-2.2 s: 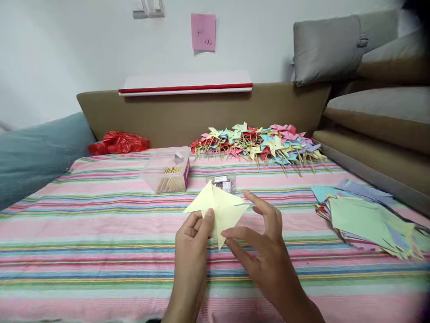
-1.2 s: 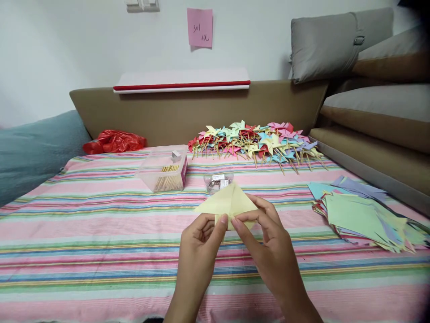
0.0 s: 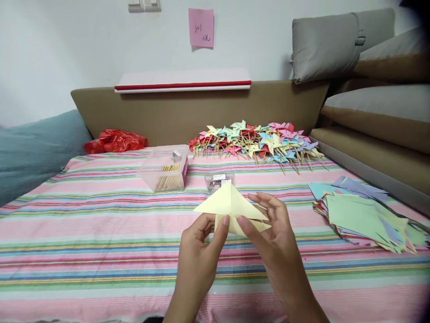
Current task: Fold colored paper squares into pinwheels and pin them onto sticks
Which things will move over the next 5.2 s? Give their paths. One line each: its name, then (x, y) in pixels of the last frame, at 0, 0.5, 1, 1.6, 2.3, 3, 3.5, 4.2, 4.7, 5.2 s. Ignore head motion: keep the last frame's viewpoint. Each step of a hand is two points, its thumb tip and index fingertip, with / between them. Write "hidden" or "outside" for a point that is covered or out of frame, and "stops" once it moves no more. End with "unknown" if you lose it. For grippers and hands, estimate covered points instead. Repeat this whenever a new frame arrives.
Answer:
yellow paper pinwheel: (230, 208) (242, 229) (247, 209) (236, 213) (215, 210) (223, 212) (226, 211) (226, 209) (223, 213) (237, 238)
left hand: (230, 216)/(230, 231) (238, 228)/(233, 247) (235, 220)/(237, 214) (231, 215)/(233, 222) (212, 206)/(214, 212) (226, 214)/(225, 227) (229, 216)/(226, 229) (226, 213)/(223, 228) (223, 214)/(220, 228) (231, 232)/(225, 248)
right hand: (242, 214)/(255, 195) (244, 226)/(236, 220) (253, 207)/(242, 203) (236, 210)/(233, 200) (237, 231)/(226, 225) (238, 219)/(236, 223) (235, 219)/(236, 223) (234, 220)/(234, 225) (251, 211)/(256, 201) (234, 232)/(228, 227)

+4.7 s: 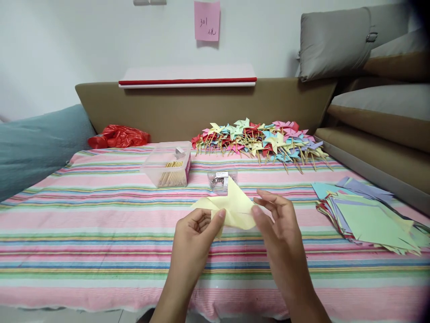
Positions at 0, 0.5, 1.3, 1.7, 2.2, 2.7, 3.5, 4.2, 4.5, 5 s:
yellow paper pinwheel: (227, 208) (241, 233) (239, 211) (233, 209) (216, 206) (214, 206) (227, 208) (230, 206) stops
left hand: (227, 210)/(224, 224) (235, 227)/(228, 242) (232, 215)/(233, 214) (232, 211)/(232, 219) (213, 202)/(214, 213) (211, 200)/(212, 213) (231, 211)/(227, 223) (234, 211)/(227, 227) stops
right hand: (255, 207)/(260, 198) (238, 227)/(232, 223) (244, 210)/(239, 201) (237, 210)/(235, 200) (247, 218)/(246, 208) (235, 231)/(226, 224) (241, 215)/(241, 219) (238, 216)/(239, 222) stops

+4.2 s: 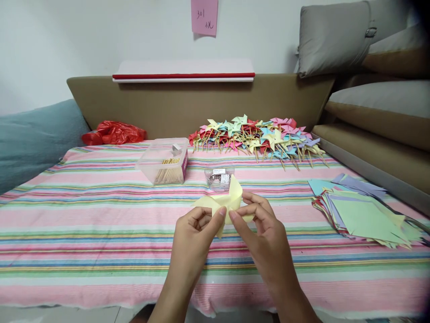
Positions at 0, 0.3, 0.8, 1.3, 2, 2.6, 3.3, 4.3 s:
yellow paper pinwheel: (225, 203) (225, 202) (226, 202) (222, 203) (223, 207) (166, 192) (139, 198) (143, 199)
left hand: (229, 207)/(222, 224) (228, 207)/(220, 225) (229, 210)/(221, 225) (225, 207)/(221, 219) (225, 211)/(221, 225) (163, 196)/(164, 191) (141, 198)/(146, 203) (142, 198)/(149, 202)
right hand: (233, 212)/(234, 219) (232, 212)/(233, 218) (233, 210)/(233, 217) (235, 211)/(233, 215) (231, 213)/(245, 199) (229, 198)/(231, 200) (215, 182)/(218, 178) (215, 176)/(220, 174)

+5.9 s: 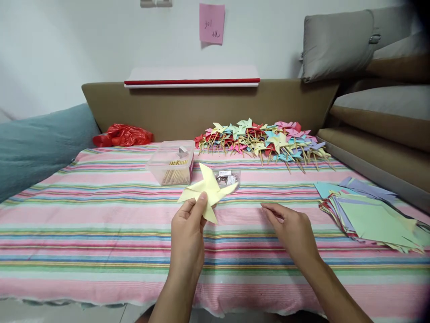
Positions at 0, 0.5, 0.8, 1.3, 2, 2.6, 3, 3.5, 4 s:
yellow paper pinwheel: (208, 190) (223, 194) (226, 196) (231, 195) (232, 198) (237, 199) (245, 202) (241, 225) (229, 221)
small metal thumbtack: (261, 205) (229, 206) (233, 209) (234, 208) (236, 208) (239, 207) hidden hidden hidden
left hand: (210, 193)/(209, 196) (225, 201)/(222, 206) (230, 202)/(227, 209) (235, 204)/(232, 213) (238, 205)/(233, 204) (237, 210)/(240, 206) (235, 211)/(238, 208) (227, 224)/(242, 220) (220, 219)/(233, 217)
right hand: (266, 209)/(260, 208) (238, 209)/(234, 210) (239, 209)/(235, 214) (243, 209)/(236, 211) (241, 209)/(236, 212) (244, 208)/(242, 210) (244, 207)/(253, 187) (251, 216)/(249, 220) (240, 214)/(236, 217)

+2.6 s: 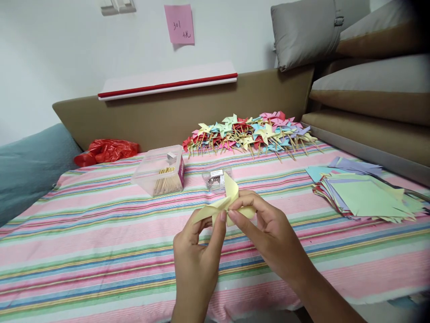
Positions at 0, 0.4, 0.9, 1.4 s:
yellow paper pinwheel: (225, 203) (233, 204) (232, 230) (221, 227)
left hand: (226, 214)/(229, 210) (224, 216)/(227, 211) (219, 231)/(232, 224) (211, 226)/(224, 223)
right hand: (233, 211)/(232, 214) (233, 210)/(241, 187) (241, 219)/(239, 223) (231, 217)/(227, 221)

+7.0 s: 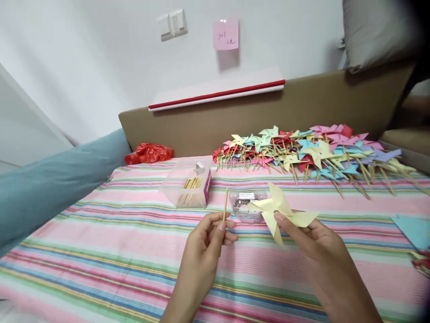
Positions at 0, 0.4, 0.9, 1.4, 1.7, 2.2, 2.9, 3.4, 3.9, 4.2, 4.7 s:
yellow paper pinwheel: (278, 212) (268, 216) (245, 240) (250, 242) (251, 240) (248, 233) (253, 233) (262, 211) (210, 185) (215, 186) (334, 114)
thin wooden stick: (225, 211) (231, 213) (242, 223) (249, 227) (250, 226) (250, 223) (247, 230) (245, 234) (220, 214) (223, 213) (352, 148)
small metal thumbtack: hidden hidden hidden hidden hidden hidden hidden (262, 213) (211, 185) (215, 185) (334, 114)
left hand: (228, 221)/(231, 217) (229, 224)/(235, 224) (236, 236)/(243, 230) (243, 238)/(249, 236) (240, 237)/(248, 236) (234, 237)/(240, 243) (237, 241)/(241, 248) (245, 240)/(249, 242) (224, 215)/(228, 217) (228, 220)/(233, 219) (241, 221)/(249, 235)
right hand: (278, 212)/(278, 207) (269, 220)/(262, 212) (251, 240)/(250, 238) (257, 234)/(257, 235) (259, 234)/(259, 235) (257, 231)/(258, 230) (258, 231)/(260, 229) (262, 213)/(262, 207) (233, 229)/(234, 237) (229, 233)/(233, 248) (343, 150)/(346, 159)

